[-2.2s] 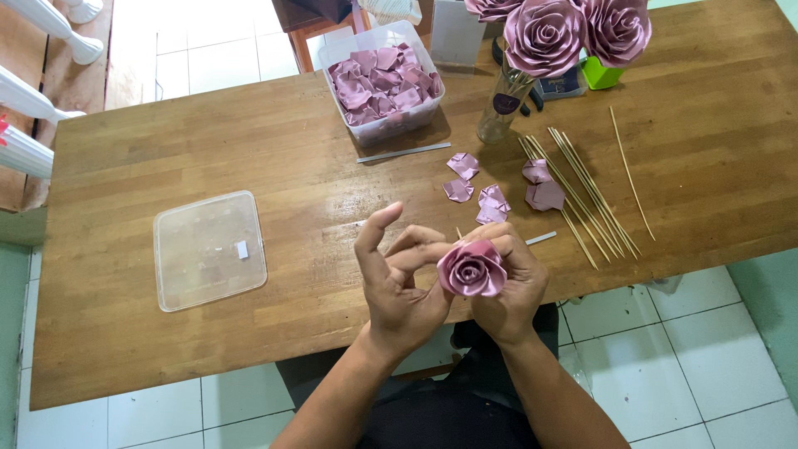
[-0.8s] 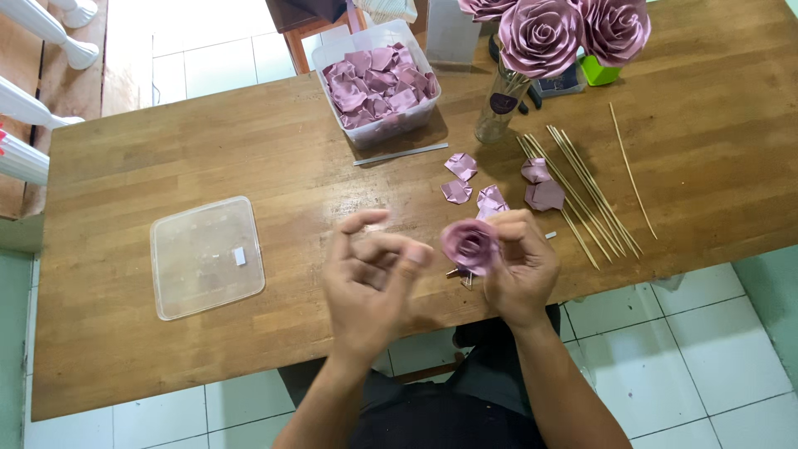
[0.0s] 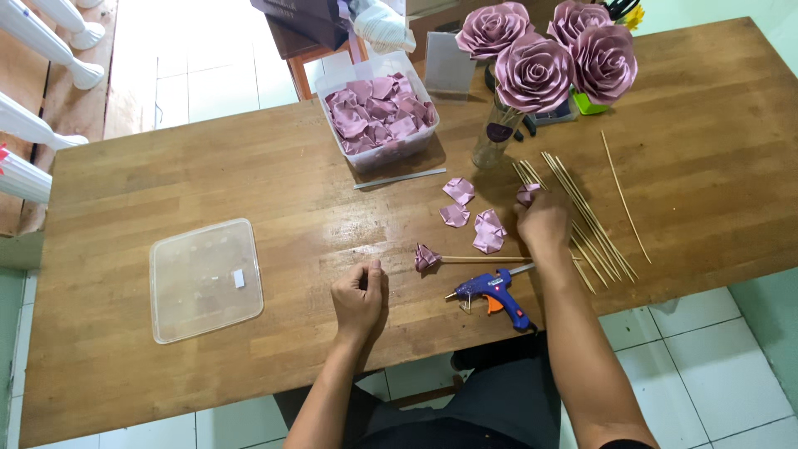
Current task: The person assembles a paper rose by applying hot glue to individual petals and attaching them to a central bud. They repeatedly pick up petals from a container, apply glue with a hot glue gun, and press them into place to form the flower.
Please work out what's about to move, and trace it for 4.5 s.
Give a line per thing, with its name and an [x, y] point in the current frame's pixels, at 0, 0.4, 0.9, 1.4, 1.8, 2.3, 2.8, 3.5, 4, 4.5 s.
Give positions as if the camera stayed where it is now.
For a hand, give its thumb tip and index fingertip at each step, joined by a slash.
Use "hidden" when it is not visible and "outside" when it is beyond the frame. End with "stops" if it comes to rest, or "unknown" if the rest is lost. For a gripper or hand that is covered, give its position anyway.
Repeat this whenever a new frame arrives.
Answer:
blue hot glue gun: [491, 291] [491, 291] [489, 293] [488, 294] [487, 287] [502, 282] [469, 296] [477, 279] [488, 275] [484, 283]
pink petal: [527, 193] [520, 186] [454, 308] [434, 315] [406, 284] [405, 257] [417, 252] [422, 264] [421, 264] [416, 258]
left hand: [374, 259]/[382, 277] [376, 263]/[381, 276] [441, 392]/[445, 327] [431, 319]/[430, 311] [396, 294]/[399, 275] [392, 270]/[391, 253] [408, 257]/[411, 245] [412, 270]/[415, 254] [407, 268]/[411, 254] [406, 264]/[403, 247]
right hand: [517, 207]/[525, 199] [522, 189]/[516, 191] [460, 297]/[472, 285] [488, 293]/[506, 280] [497, 310]/[500, 291] [493, 290]/[478, 288] [453, 304]/[469, 297] [462, 285]/[480, 293] [475, 292]/[489, 298] [471, 284]/[483, 308]

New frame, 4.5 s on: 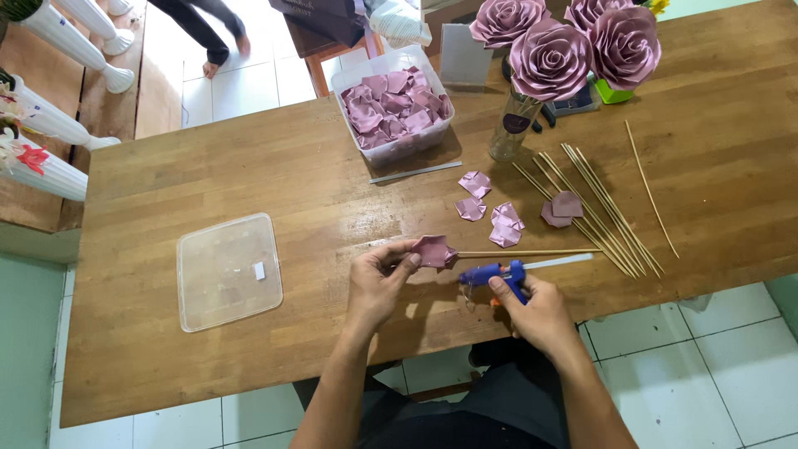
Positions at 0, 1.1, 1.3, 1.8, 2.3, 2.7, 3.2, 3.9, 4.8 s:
pink rose on a wooden skewer: [449, 256] [504, 248] [517, 257] [492, 260] [492, 278] [488, 282] [482, 286] [458, 253] [458, 253]
pink petal: [430, 251] [433, 244] [470, 246] [469, 256] hidden hidden hidden hidden hidden
pink petal: [566, 205] [566, 205] [566, 205] [566, 205] [566, 205] [566, 205] [566, 205] [566, 205] [469, 268]
left hand: [421, 257]/[418, 240] [418, 252]/[416, 247] [461, 256]/[459, 255] [469, 265]/[466, 265] [489, 273]/[454, 241] [485, 272]/[426, 228] [483, 276]/[401, 220] [394, 249]/[390, 242] [466, 283]/[468, 266]
right hand: [488, 278]/[500, 303] [494, 250]/[494, 246] [512, 252]/[505, 246] [488, 249]/[489, 251] [484, 281]/[485, 269] [473, 274]/[480, 274] [476, 276]/[473, 279] [526, 219]/[524, 219] [476, 269]/[485, 247]

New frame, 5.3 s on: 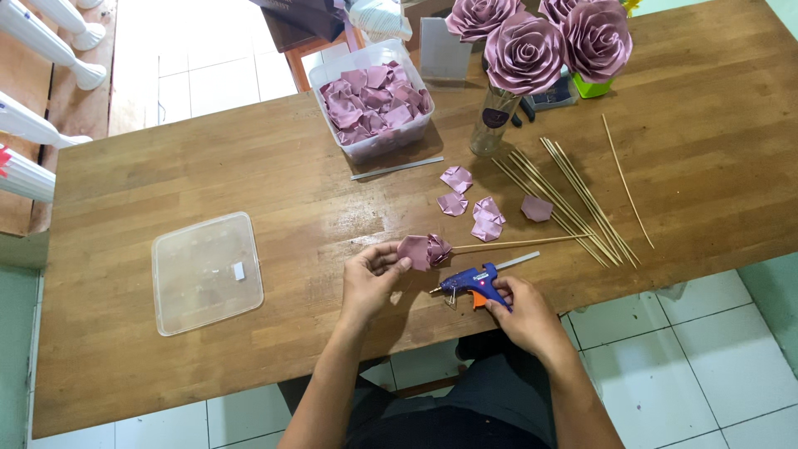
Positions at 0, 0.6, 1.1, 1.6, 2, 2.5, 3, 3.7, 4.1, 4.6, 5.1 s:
pink rose on a wooden skewer: [438, 249] [438, 249] [438, 249] [438, 249] [438, 249] [438, 249] [438, 249] [440, 218] [456, 237] [450, 227] [446, 235]
blue hot glue gun: [478, 282] [475, 286] [469, 284] [478, 272] [476, 266] [495, 271] [485, 271] [456, 268] stops
pink petal: [415, 252] [424, 248] [425, 248] [428, 254] [428, 258] [420, 244] [407, 241] [401, 224] [416, 225] [424, 222] hidden
left hand: [413, 263]/[401, 245] [414, 252]/[414, 239] [417, 255]/[416, 241] [421, 260]/[421, 246] [421, 262]/[423, 248] [413, 253]/[408, 238] [401, 248]/[393, 238] [391, 229]/[391, 229] [413, 227]/[414, 232] [426, 230]/[423, 228] [437, 225]/[398, 193]
right hand: [487, 304]/[492, 286] [464, 300]/[472, 297] [457, 290]/[472, 293] [468, 280]/[485, 290] [464, 273]/[481, 281] [494, 270]/[503, 289] [494, 270]/[514, 279] [449, 221]/[454, 216] [451, 224]/[449, 225] [447, 217]/[447, 218] [439, 227]/[444, 224]

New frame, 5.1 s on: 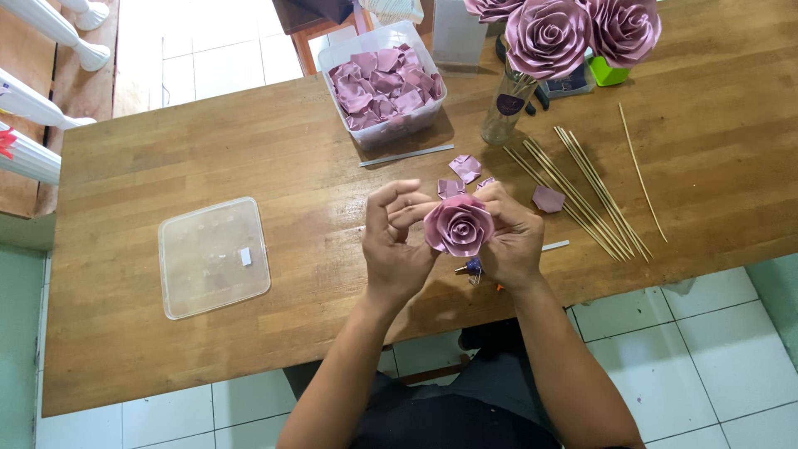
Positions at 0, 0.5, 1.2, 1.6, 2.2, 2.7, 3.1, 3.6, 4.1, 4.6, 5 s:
pink rose on a wooden skewer: [459, 227] [462, 232] [471, 244] [464, 254] [453, 252] [455, 253] [448, 218] [444, 227] stops
pink petal: [499, 223] [499, 223] [499, 223] [499, 223] [499, 223] [499, 223] [499, 223] [483, 222] [505, 224] [508, 225] [514, 221]
left hand: [450, 216]/[411, 183] [445, 216]/[384, 167] [446, 234]/[412, 150] [457, 220]/[423, 156] [359, 204]/[452, 175] [334, 211]/[448, 163] [388, 234]/[388, 212] [379, 237]/[385, 223] [375, 237]/[382, 225] [375, 235]/[382, 226] [401, 237]/[404, 231]
right hand: [452, 219]/[457, 216] [454, 228]/[460, 220] [457, 240]/[464, 226] [456, 233]/[459, 236] [489, 257]/[459, 230] [463, 232]/[455, 221] [462, 223]/[473, 213] [482, 230]/[491, 213] [513, 226]/[515, 221] [534, 220]/[542, 209] [518, 227]/[522, 213]

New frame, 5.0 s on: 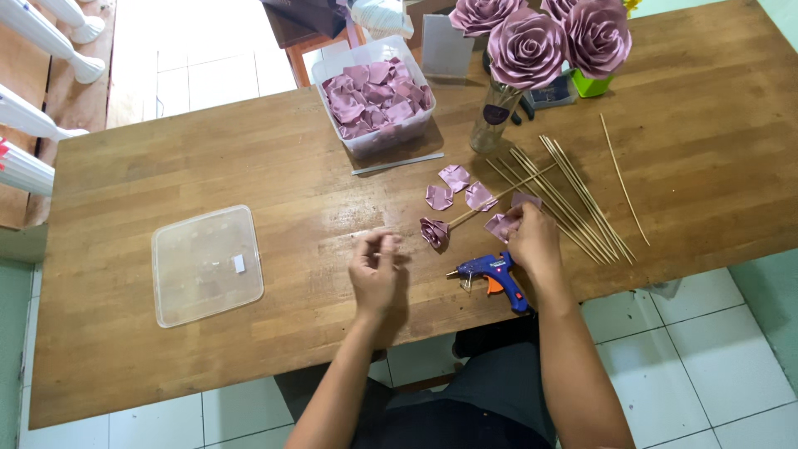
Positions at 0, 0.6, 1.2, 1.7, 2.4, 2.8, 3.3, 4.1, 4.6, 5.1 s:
pink rose on a wooden skewer: [435, 232] [435, 232] [435, 232] [435, 232] [435, 232] [435, 232] [435, 232] [435, 232] [433, 231] [467, 226]
blue hot glue gun: [493, 271] [493, 271] [491, 268] [535, 246] [483, 270] [492, 263] [493, 255] [508, 245] [530, 244] hidden
pink petal: [503, 226] [473, 236] [438, 240] [435, 236] [437, 233] [436, 236] [446, 249] [414, 227] [391, 219] [419, 252]
left hand: [393, 240]/[395, 235] [486, 254]/[472, 232] [448, 250]/[435, 231] [442, 251]/[425, 228] [435, 243]/[430, 227] [438, 247]/[433, 231] [444, 256]/[444, 239] [403, 232]/[397, 222] [381, 224]/[375, 219] [409, 246]/[408, 249]
right hand: [507, 232]/[510, 218] [479, 250]/[486, 252] [492, 286]/[508, 275] [524, 259]/[507, 273] [472, 279]/[488, 282] [483, 273]/[500, 277] [482, 265]/[500, 271] [510, 247]/[526, 260] [456, 226]/[446, 218] [475, 220]/[473, 220]

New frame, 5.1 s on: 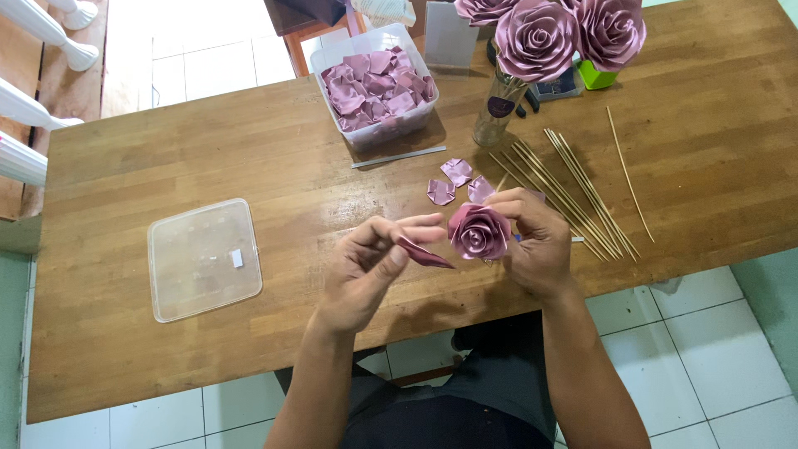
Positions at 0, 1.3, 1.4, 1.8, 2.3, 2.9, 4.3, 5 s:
pink rose on a wooden skewer: [479, 232] [499, 241] [502, 239] [494, 255] [491, 266] [494, 245] [428, 235] hidden
pink petal: [424, 253] [467, 233] [470, 233] hidden hidden hidden hidden hidden
pink petal: [532, 200] [532, 200] [532, 200] [532, 200] [532, 200] hidden [467, 226] [450, 232]
left hand: [414, 248]/[413, 250] [466, 238]/[463, 237] [471, 253]/[466, 240] [479, 243]/[442, 213] [482, 249]/[424, 185] [437, 278]/[375, 182] [472, 251]/[464, 230] [444, 239]/[438, 225]
right hand: [481, 219]/[480, 218] [487, 223]/[495, 231] [497, 219]/[497, 230] [487, 234]/[488, 241] [471, 251]/[474, 252] [492, 241]/[494, 228] [462, 253]/[455, 242] [522, 285]/[536, 270]

